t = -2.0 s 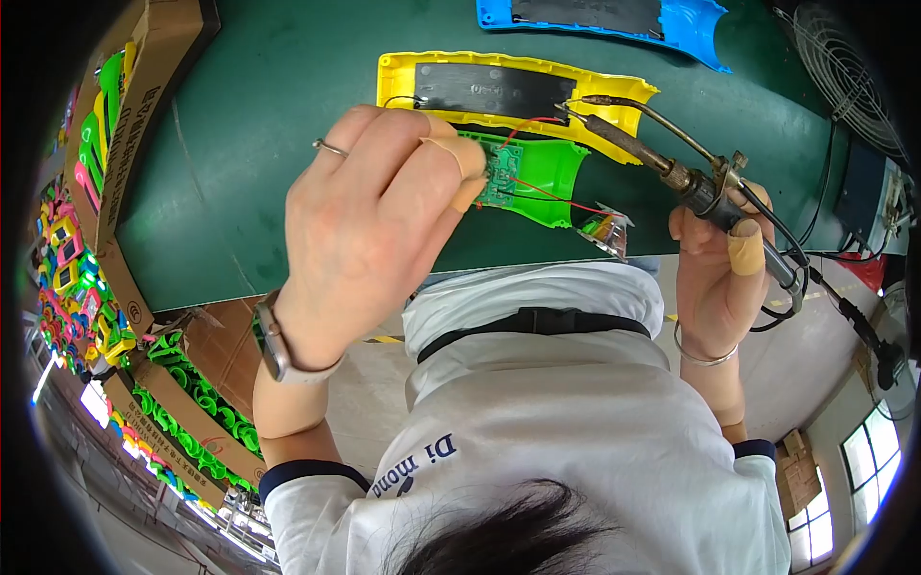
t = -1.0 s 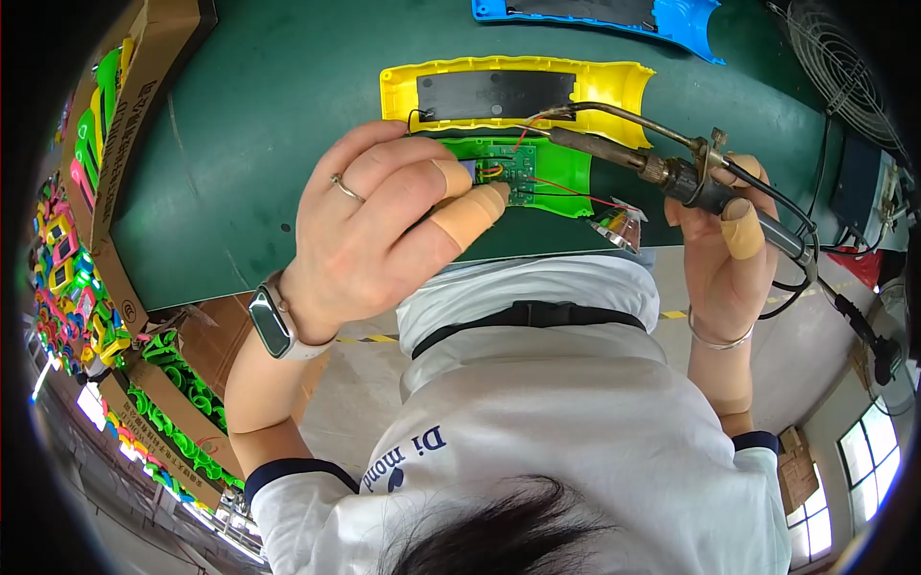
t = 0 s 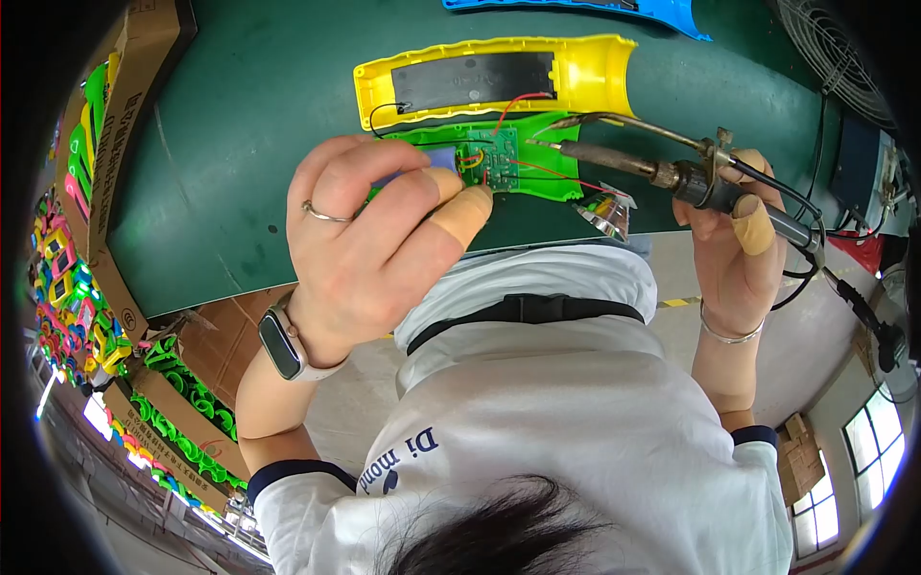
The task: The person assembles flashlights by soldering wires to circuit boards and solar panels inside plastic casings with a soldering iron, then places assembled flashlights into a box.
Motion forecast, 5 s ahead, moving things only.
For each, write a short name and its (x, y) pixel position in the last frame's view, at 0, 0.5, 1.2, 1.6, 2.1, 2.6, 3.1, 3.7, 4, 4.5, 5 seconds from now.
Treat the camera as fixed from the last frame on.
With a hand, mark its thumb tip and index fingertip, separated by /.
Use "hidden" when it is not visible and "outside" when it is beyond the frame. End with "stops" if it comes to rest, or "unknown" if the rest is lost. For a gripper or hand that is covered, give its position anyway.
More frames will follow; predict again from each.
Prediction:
soldering iron with solder feed tube: (696, 184) (669, 191) (650, 190) (653, 200) (737, 144) (794, 141) (792, 129) (791, 109) (802, 128) (796, 108) (771, 45)
green flashlight half with battery and circuit board: (460, 158) (458, 148) (459, 148) (457, 146) (458, 147) (463, 170) (447, 181) (112, 91) (114, 78) (120, 56) (120, 56)
yellow flashlight cover with solar panel: (494, 81) (494, 81) (494, 81) (494, 81) (494, 81) (511, 94) (434, 142) (96, 104) (99, 91) (104, 70) (104, 70)
blue flashlight cover with solar panel: (578, 4) (578, 4) (578, 4) (578, 4) (578, 4) (578, 4) (578, 4) (578, 4) (578, 4) (578, 4) outside
left hand: (444, 216)/(473, 192) (443, 202)/(471, 176) (445, 190)/(468, 171) (446, 191)/(467, 169) (455, 186)/(465, 172) (417, 98)/(428, 58) (398, 215)/(373, 116) (111, 66)/(90, 96) unknown
right hand: (743, 196)/(716, 160) (705, 198)/(689, 165) (685, 200)/(678, 172) (694, 211)/(685, 179) (790, 182)/(753, 136) (833, 192)/(809, 138) (829, 181)/(807, 142) (826, 151)/(802, 116) (825, 154)/(803, 106) (824, 139)/(803, 97) (811, 97)/(788, 49)

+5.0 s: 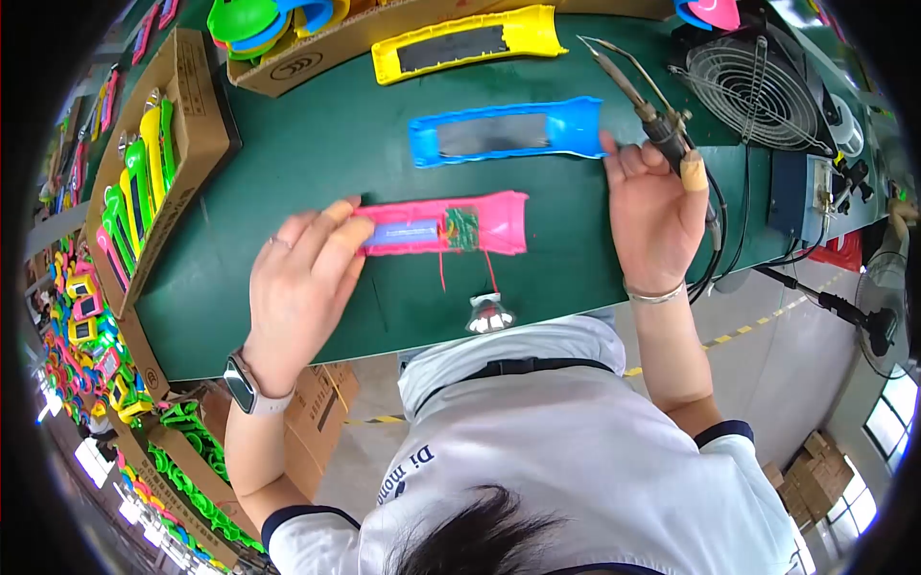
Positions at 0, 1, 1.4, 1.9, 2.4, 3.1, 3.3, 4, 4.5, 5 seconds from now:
soldering iron with solder feed tube: (662, 135) (588, 100) (615, 183) (583, 181) (580, 181) (640, 164) (637, 159) (647, 155) (548, 139) (530, 172)
blue flashlight cover with solar panel: (507, 134) (441, 170) (445, 161) (441, 176) stops
left hand: (339, 261)/(358, 223) (442, 183)/(438, 175) (447, 174)/(443, 164) (448, 174)/(441, 164) (446, 175)/(442, 165) (445, 174)/(444, 166) (446, 174)/(444, 165) (450, 232)/(454, 212) (354, 197)/(346, 181) (364, 187)/(370, 172)
right hand: (701, 165)/(675, 134) (658, 117)/(611, 77) (641, 188)/(639, 153) (601, 193)/(610, 169) (600, 192)/(603, 169) (679, 176)/(653, 151) (678, 172)/(650, 148) (697, 174)/(665, 145) (604, 153)/(569, 124) (565, 170)/(558, 147)

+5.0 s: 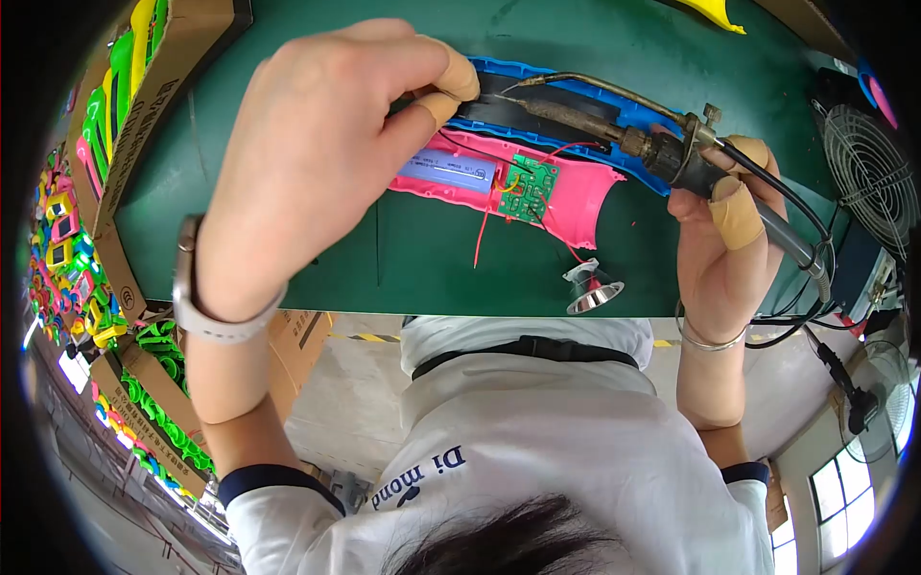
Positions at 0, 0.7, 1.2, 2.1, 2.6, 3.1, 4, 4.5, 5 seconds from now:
soldering iron with solder feed tube: (673, 160) (636, 152) (607, 147) (716, 176) (717, 178) (759, 207) (710, 280) (672, 270) (694, 265)
left hand: (423, 101)/(438, 80) (427, 84)/(430, 78) (430, 83)/(428, 83) (440, 83)/(439, 83) (440, 85)/(440, 85) (427, 216)/(437, 168) (526, 211)/(536, 200) (510, 212)/(522, 197) (510, 210)/(522, 195)
right hand: (728, 187)/(713, 144) (684, 167)/(665, 133) (649, 158)/(634, 131) (767, 207)/(742, 165) (764, 211)/(740, 169) (801, 238)/(774, 192) (740, 314)/(739, 264) (699, 295)/(704, 260) (725, 286)/(721, 246)

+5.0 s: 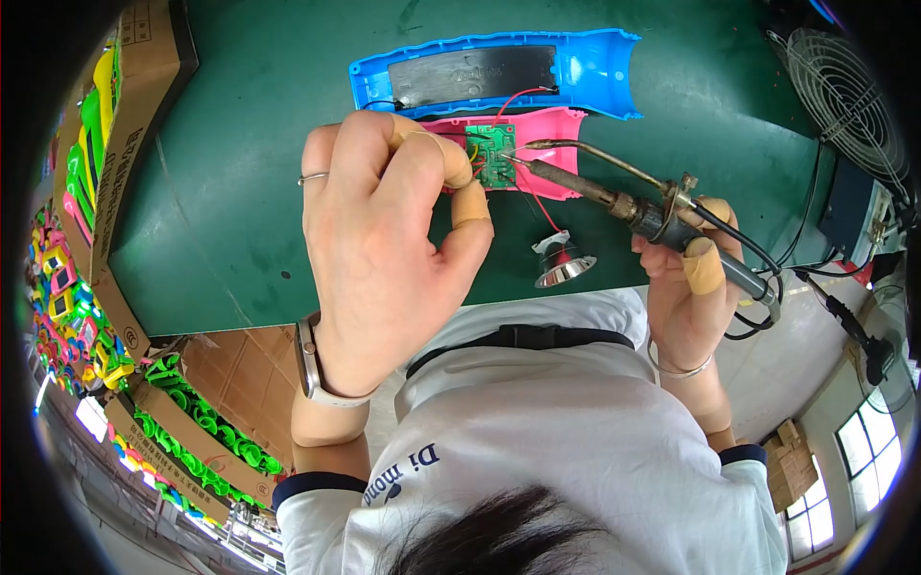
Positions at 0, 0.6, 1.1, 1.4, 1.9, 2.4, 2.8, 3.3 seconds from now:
soldering iron with solder feed tube: (659, 223) (692, 197) (715, 187) (687, 194) (685, 191) (667, 190) (666, 187) (736, 161)
left hand: (445, 196)/(446, 178) (458, 150)/(449, 134) (369, 286)/(381, 268) (439, 212)/(457, 201) (433, 199)/(469, 176) stops
right hand: (695, 239)/(687, 199) (735, 224)/(711, 186) (763, 219)/(731, 175) (741, 218)/(715, 177) (730, 193)/(704, 165) (705, 197)/(687, 173) (703, 190)/(687, 166) (792, 188)/(755, 143)

